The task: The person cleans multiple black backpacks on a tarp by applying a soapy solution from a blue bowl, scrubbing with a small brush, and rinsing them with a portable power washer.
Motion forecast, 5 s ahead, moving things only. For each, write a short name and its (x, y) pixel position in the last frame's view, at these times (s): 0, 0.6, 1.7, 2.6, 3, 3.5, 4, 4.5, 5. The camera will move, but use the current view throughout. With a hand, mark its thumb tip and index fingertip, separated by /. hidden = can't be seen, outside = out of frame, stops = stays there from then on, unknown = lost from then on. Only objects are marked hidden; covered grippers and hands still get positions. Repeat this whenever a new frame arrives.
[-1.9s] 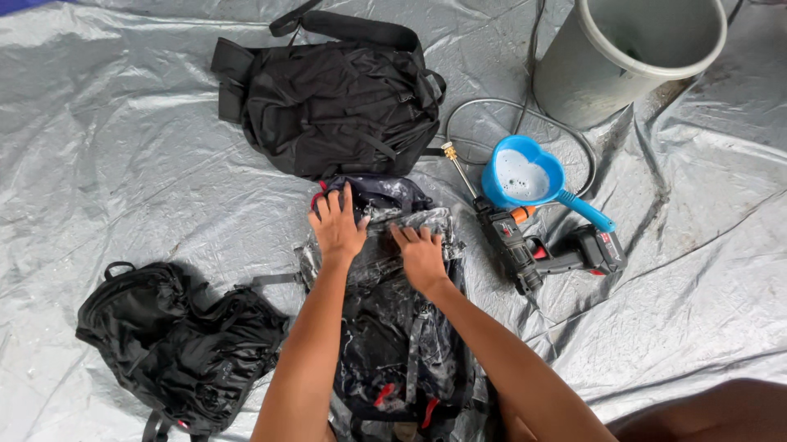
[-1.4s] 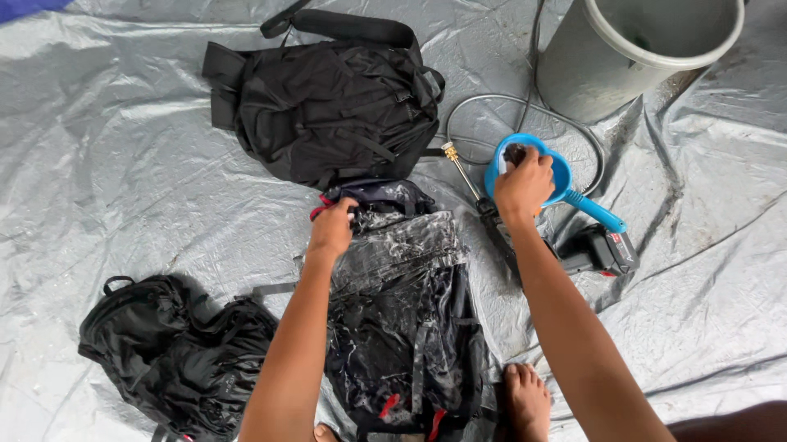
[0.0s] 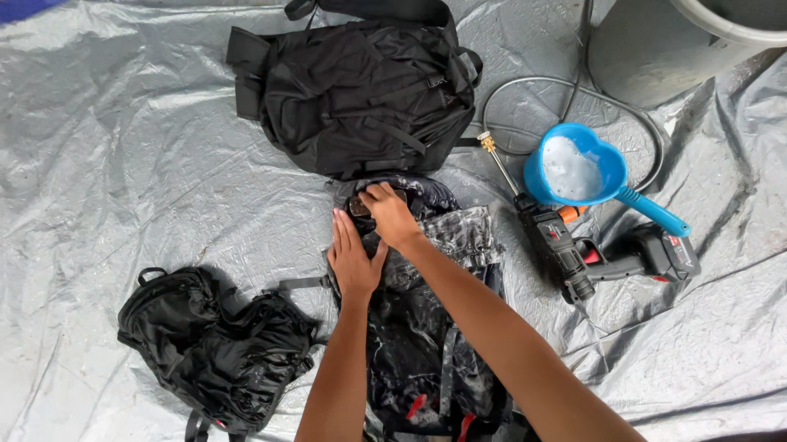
small brown scrub brush: (363, 204) (372, 220) (372, 209) (421, 192) (398, 215) (398, 226) (386, 221) (400, 221) (453, 200)
left hand: (388, 240)/(344, 213) (384, 237)/(352, 214) (387, 240)/(352, 211) (392, 239)/(354, 210) (390, 236)/(353, 209) (388, 238)/(354, 210) (386, 241)/(353, 211) (391, 238)/(354, 211) (380, 217)/(349, 183)
right hand: (366, 213)/(361, 186) (373, 231)/(359, 210) (383, 227)/(373, 197) (419, 201)/(411, 183) (407, 217)/(396, 206) (406, 232)/(391, 218) (382, 233)/(372, 215) (399, 231)/(393, 214) (450, 213)/(457, 192)

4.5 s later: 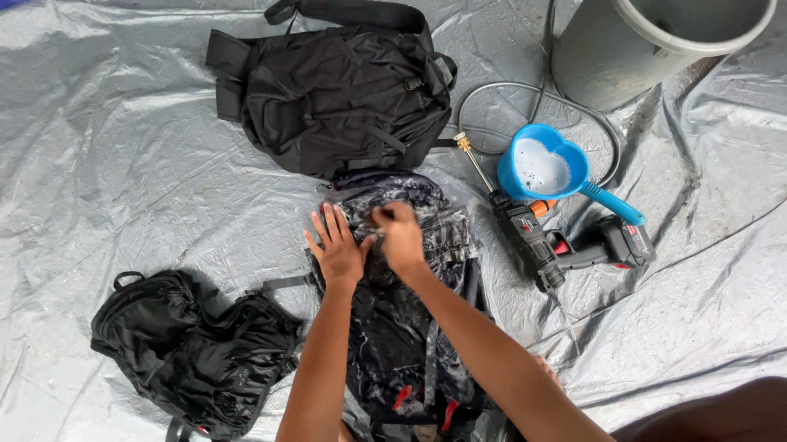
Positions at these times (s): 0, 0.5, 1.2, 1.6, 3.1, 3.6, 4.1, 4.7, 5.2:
small brown scrub brush: (382, 217) (433, 195) (428, 194) (401, 206) (408, 201) (440, 241) (436, 227) (439, 229) (480, 176)
left hand: (373, 234)/(336, 208) (362, 213)/(333, 179) (376, 243)/(370, 248) (391, 268)/(386, 273) (360, 226)/(358, 236) (372, 259)/(383, 245) (391, 260)/(374, 227) (391, 250)/(368, 220) (405, 265)/(430, 243)
right hand: (382, 227)/(375, 210) (430, 208)/(437, 187) (426, 206)/(428, 176) (403, 208)/(413, 199) (404, 217)/(416, 188) (459, 250)/(438, 235) (438, 240)/(436, 210) (435, 236)/(440, 211) (462, 189)/(489, 169)

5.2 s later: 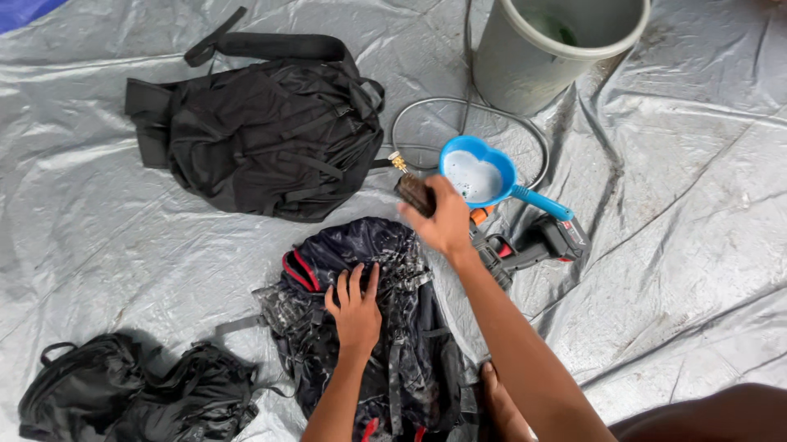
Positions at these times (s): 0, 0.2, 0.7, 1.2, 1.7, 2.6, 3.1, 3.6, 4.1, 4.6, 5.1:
small brown scrub brush: (416, 194) (450, 170) (458, 174) (455, 162) (370, 206) (326, 285) (328, 296) (285, 287) (324, 290) (276, 295) (290, 279)
left hand: (358, 292)/(378, 266) (408, 269)/(403, 244) (444, 232)/(462, 186) (443, 240)/(448, 188) (374, 313)/(359, 284) (374, 320)/(353, 302) (375, 321)/(354, 308) (363, 319)/(322, 306) (337, 317)/(325, 316) (334, 327)/(318, 312) (329, 325)/(332, 320)
right hand: (399, 209)/(423, 185) (442, 173)/(460, 163) (455, 188)/(467, 166) (460, 179)/(463, 156) (365, 224)/(368, 196) (333, 294)/(322, 273) (330, 301)/(320, 286) (281, 307)/(280, 273) (328, 303)/(315, 293) (281, 305)/(271, 295) (291, 282)/(288, 266)

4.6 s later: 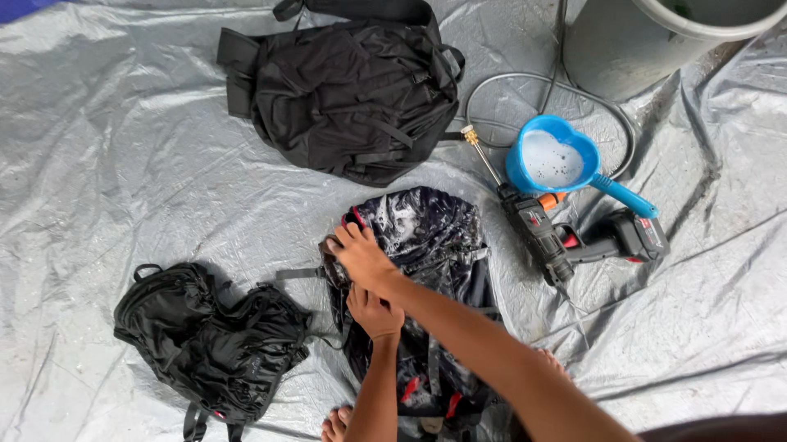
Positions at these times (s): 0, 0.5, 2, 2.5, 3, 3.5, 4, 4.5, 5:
small brown scrub brush: (334, 247) (352, 232) (408, 238) (434, 223) (456, 213) (450, 210) (444, 205) (456, 180) (437, 216)
left hand: (385, 285)/(371, 269) (380, 283)/(382, 279) (380, 264)/(353, 225) (379, 262)/(353, 226) (379, 259)/(353, 224) (379, 260)/(353, 226) (380, 260)/(352, 225) (409, 245)/(414, 232) (413, 268)/(422, 258)
right hand: (338, 257)/(330, 246) (352, 235)/(351, 220) (417, 248)/(401, 228) (441, 232)/(429, 210) (467, 221)/(451, 205) (460, 216)/(449, 197) (454, 214)/(449, 194) (458, 189)/(467, 170) (422, 225)/(427, 199)

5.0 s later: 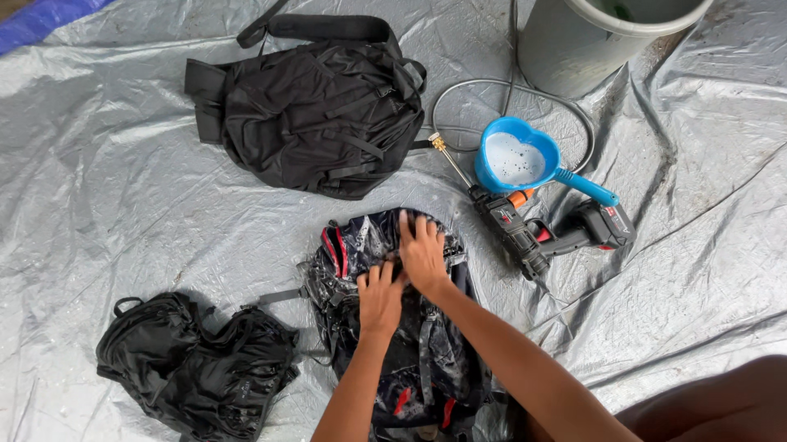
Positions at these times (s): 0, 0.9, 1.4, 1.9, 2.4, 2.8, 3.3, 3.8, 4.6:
small brown scrub brush: (414, 230) (426, 220) (432, 215) (390, 207) (386, 203) (368, 255) (363, 263) (364, 253) (358, 226)
left hand: (396, 282)/(404, 271) (388, 290)/(409, 259) (381, 289)/(401, 263) (384, 289)/(395, 286) (387, 286)/(393, 289) (390, 288)/(380, 284) (396, 286)/(378, 287) (386, 287)/(382, 294) (388, 282)/(365, 265)
right hand: (401, 239)/(403, 214) (418, 226)/(424, 203) (423, 216)/(434, 196) (382, 214)/(385, 193) (379, 210)/(381, 191) (365, 267)/(353, 249) (362, 268)/(350, 255) (360, 265)/(346, 250) (353, 243)/(342, 224)

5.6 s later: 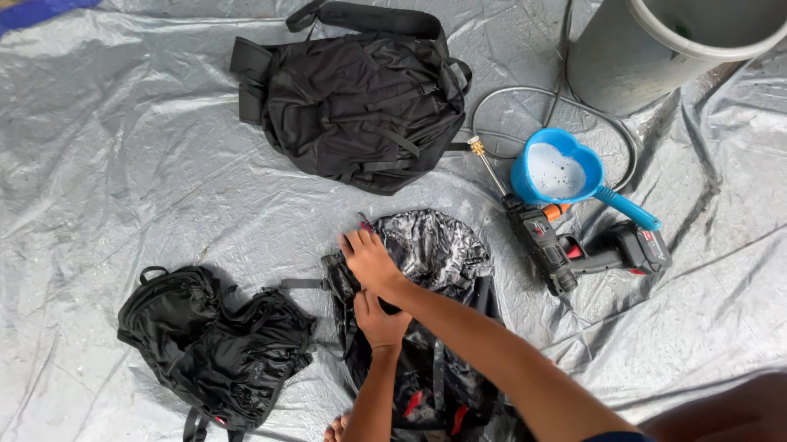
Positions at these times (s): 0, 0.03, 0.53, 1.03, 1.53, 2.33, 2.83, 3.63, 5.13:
small brown scrub brush: (353, 242) (352, 233) (372, 250) (368, 249) (357, 229) (365, 270) (365, 269) (416, 239) (438, 249)
left hand: (401, 288)/(381, 288) (402, 287)/(381, 288) (373, 277)/(345, 250) (368, 279)/(349, 248) (360, 280)/(352, 256) (363, 274)/(354, 251) (362, 276)/(352, 252) (366, 275)/(351, 246) (407, 279)/(423, 253)
right hand: (343, 248)/(343, 233) (340, 241)/(341, 227) (368, 263)/(357, 245) (364, 258)/(359, 238) (348, 245)/(347, 220) (362, 276)/(356, 255) (365, 277)/(360, 258) (411, 242)/(406, 223) (426, 260)/(428, 237)

